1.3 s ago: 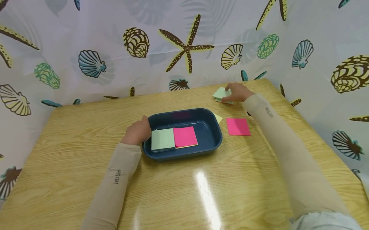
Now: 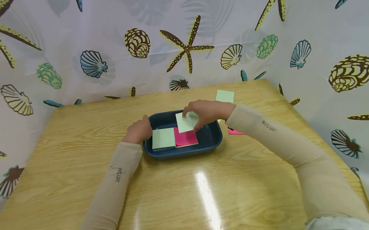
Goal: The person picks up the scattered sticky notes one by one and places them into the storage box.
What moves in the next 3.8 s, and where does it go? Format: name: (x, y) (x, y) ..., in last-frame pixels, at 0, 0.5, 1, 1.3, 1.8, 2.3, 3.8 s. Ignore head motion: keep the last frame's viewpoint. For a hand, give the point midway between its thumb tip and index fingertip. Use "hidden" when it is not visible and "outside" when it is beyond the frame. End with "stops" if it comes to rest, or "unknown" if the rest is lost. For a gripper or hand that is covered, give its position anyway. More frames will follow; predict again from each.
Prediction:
light green sticky note pad: (187, 121) (184, 134) stops
right hand: (190, 124) (188, 134) (184, 135) (184, 135) (184, 136) (185, 136) (223, 98)

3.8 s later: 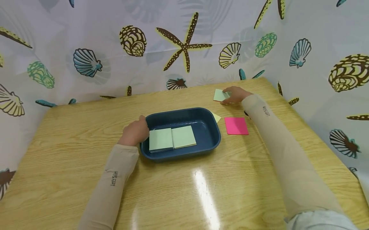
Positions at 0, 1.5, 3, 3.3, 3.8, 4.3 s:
light green sticky note pad: (223, 95) (222, 97) (207, 94) (195, 102) (186, 131) (182, 136)
right hand: (222, 98) (221, 98) (206, 97) (194, 105) (186, 131) (183, 135)

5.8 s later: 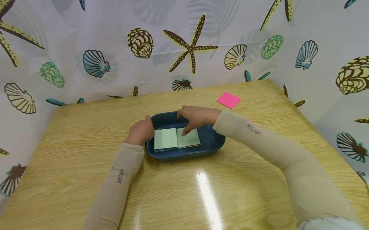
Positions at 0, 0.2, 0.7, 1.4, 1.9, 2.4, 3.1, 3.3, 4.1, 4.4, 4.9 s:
pink sticky note pad: (228, 100) (228, 100) (228, 100) (225, 101) (222, 100) (197, 91) (184, 123) (184, 133) (185, 138) stops
right hand: (182, 125) (196, 103) (225, 100) (225, 102) (222, 103) (198, 95) (186, 126) (187, 134) (185, 139) (183, 138) (204, 106)

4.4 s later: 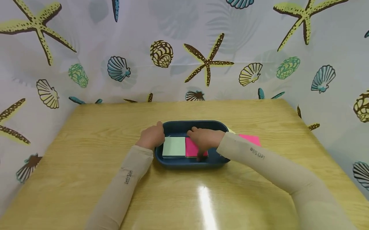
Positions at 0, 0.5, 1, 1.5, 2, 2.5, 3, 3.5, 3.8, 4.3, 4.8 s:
pink sticky note pad: (250, 140) (250, 140) (249, 144) (250, 146) (250, 147) (247, 144) (238, 126) (200, 135) (196, 140) (195, 146) (195, 147)
right hand: (193, 146) (216, 118) (244, 144) (245, 145) (245, 144) (243, 144) (235, 128) (201, 137) (195, 140) (191, 145) (191, 146)

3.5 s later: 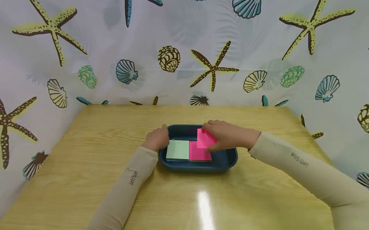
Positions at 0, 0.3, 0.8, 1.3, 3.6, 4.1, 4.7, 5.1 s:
pink sticky note pad: (206, 139) (201, 143) (199, 149) stops
right hand: (205, 140) (199, 144) (195, 148) (195, 150) unknown

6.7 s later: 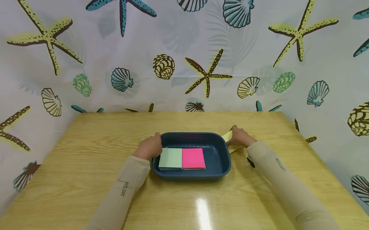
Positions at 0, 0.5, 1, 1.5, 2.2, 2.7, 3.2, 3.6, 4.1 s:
pale yellow sticky note pad: (228, 137) (228, 139) (228, 139) (228, 141) (231, 126) (202, 133) (194, 154) (192, 156) (192, 157)
right hand: (225, 137) (226, 136) (226, 139) (225, 144) (229, 127) (202, 132) (191, 154) (188, 155) (186, 153)

